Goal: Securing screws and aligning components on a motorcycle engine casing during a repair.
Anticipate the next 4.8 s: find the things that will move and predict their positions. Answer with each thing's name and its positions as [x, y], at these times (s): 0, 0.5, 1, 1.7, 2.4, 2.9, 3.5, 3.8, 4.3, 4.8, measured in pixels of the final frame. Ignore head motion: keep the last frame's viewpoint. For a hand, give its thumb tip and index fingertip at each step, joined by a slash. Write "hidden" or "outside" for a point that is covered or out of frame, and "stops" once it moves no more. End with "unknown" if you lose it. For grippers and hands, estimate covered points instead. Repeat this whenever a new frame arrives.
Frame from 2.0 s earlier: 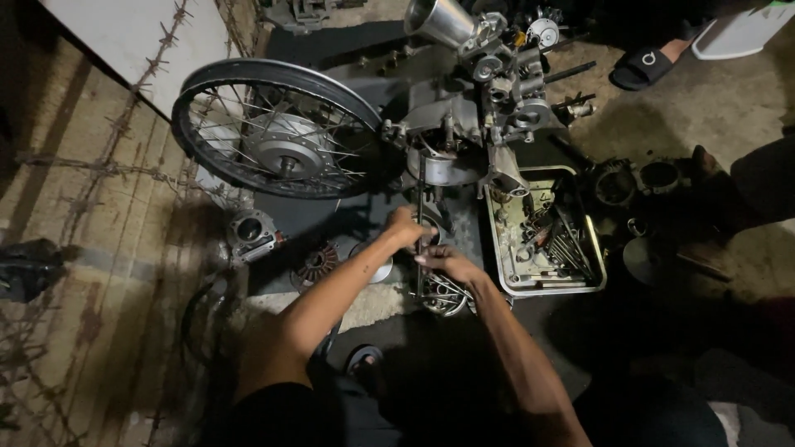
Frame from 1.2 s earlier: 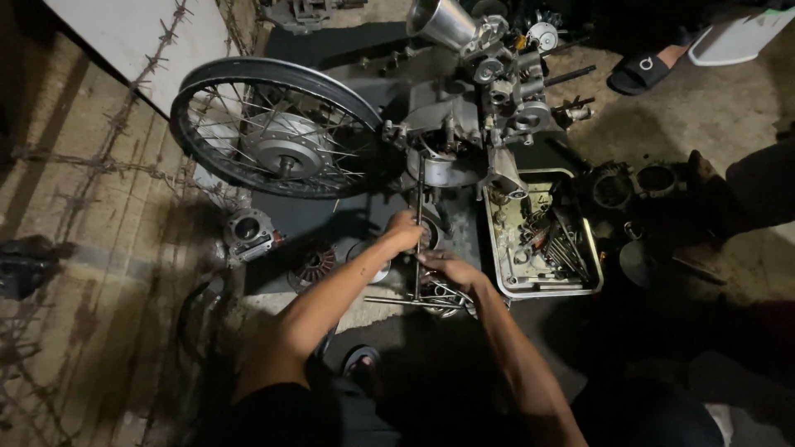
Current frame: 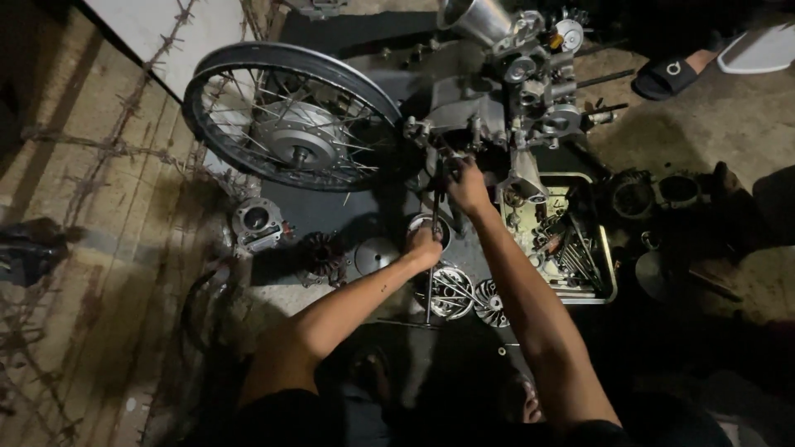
metal T-handle socket wrench: [434, 252] [436, 251] [435, 254] [440, 255] [430, 270] [439, 273] [451, 264] [461, 249] [468, 244] [472, 242]
left hand: [437, 240]/[438, 238] [437, 247]/[433, 230] [439, 245]/[438, 236] [445, 246]/[444, 239] [442, 258]/[437, 247] [455, 252]/[444, 251] [466, 244]/[458, 235] [474, 222]/[463, 216] [479, 215]/[469, 210] [478, 212]/[467, 207]
right hand: [447, 173]/[447, 163] [451, 169]/[452, 176] [456, 169]/[449, 151] [462, 176]/[458, 157] [458, 210]/[455, 186] [482, 293]/[475, 285] [471, 294]/[470, 285] [481, 288]/[480, 283] [446, 316]/[454, 312] [471, 293]/[466, 283]

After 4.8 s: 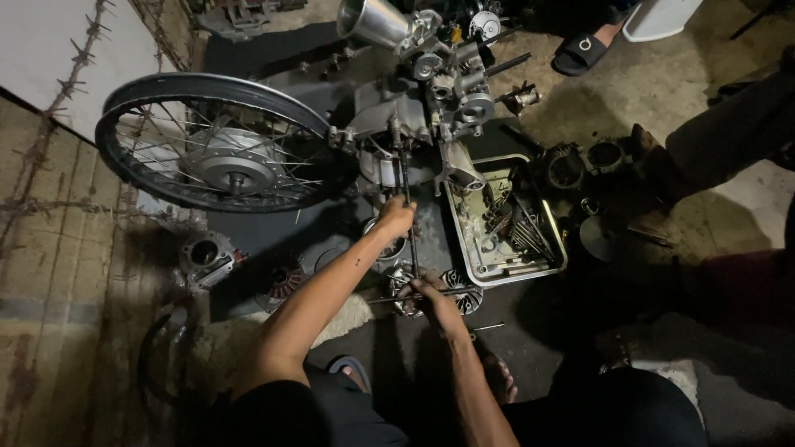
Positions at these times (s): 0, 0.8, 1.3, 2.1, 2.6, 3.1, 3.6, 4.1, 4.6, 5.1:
left hand: [414, 202]/[405, 200] [411, 199]/[401, 191] [466, 264]/[460, 250] [478, 291]/[458, 295] [483, 285]/[462, 292] [435, 215]/[418, 218] [431, 238]/[420, 236] [432, 234]/[416, 221] [421, 220]/[417, 217] [438, 229]/[418, 221]
right hand: [413, 281]/[410, 272] [413, 273]/[402, 273] [421, 273]/[421, 279] [446, 280]/[451, 276] [411, 273]/[422, 257] [419, 281]/[435, 256] [414, 298]/[424, 261] [431, 264]/[420, 264] [428, 261]/[428, 255] [426, 266]/[429, 263]

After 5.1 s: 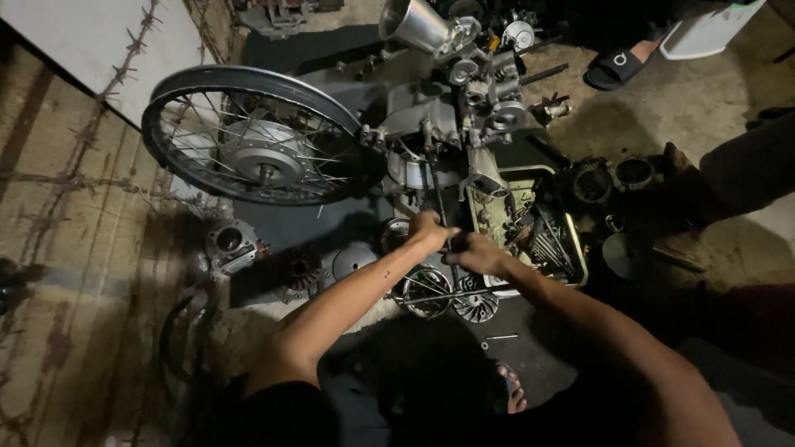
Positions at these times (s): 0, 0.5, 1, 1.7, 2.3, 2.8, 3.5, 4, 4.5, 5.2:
metal T-handle socket wrench: [445, 232] [441, 233] [436, 230] [437, 234] [439, 236] [438, 235] [434, 235] [432, 235] [424, 259] [428, 264]
left hand: [458, 230]/[439, 221] [455, 224]/[431, 214] [441, 216]/[430, 211] [449, 223]/[430, 213] [449, 237]/[431, 214] [451, 231]/[429, 216] [440, 223]/[432, 216] [438, 221]/[423, 212] [434, 240]/[432, 234] [427, 271]/[428, 263]
right hand: [445, 265]/[447, 262] [425, 259]/[437, 266] [435, 244]/[439, 255] [419, 260]/[433, 272] [418, 259]/[433, 269] [428, 259]/[438, 266] [427, 254]/[430, 266] [431, 254]/[435, 260] [442, 181]/[442, 176] [440, 154]/[446, 154]

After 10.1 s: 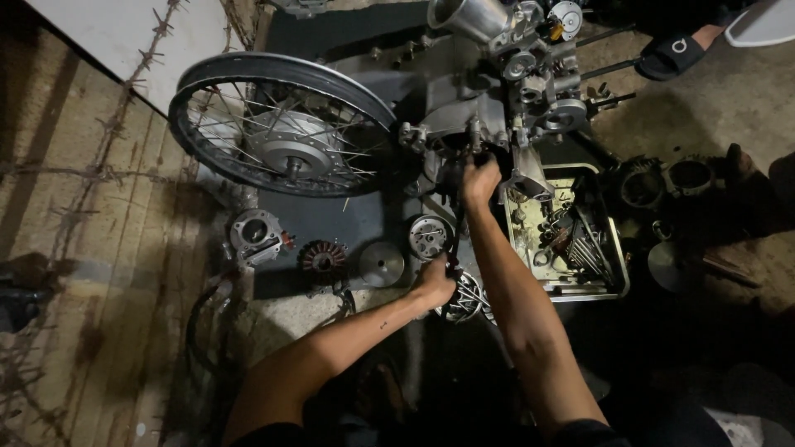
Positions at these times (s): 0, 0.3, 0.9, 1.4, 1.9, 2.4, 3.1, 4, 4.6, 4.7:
metal T-handle socket wrench: [451, 268] [451, 269] [452, 270] [452, 269] [452, 269] [448, 274] [445, 268] [442, 251] stops
left hand: [455, 276]/[451, 270] [453, 276]/[449, 271] [452, 280]/[454, 270] [455, 276]/[454, 270] [452, 277]/[451, 265] [453, 270]/[450, 259] [459, 264]/[456, 259] [449, 229]/[445, 232] [452, 223]/[448, 222] [454, 223]/[447, 220]
right hand: [474, 161]/[480, 159] [469, 154]/[475, 154] [472, 161]/[479, 158] [472, 157]/[478, 157] [476, 161]/[484, 157] [472, 172]/[492, 166] [474, 286]/[478, 280] [447, 336]/[456, 294] [438, 303]/[443, 278] [433, 298]/[437, 275]

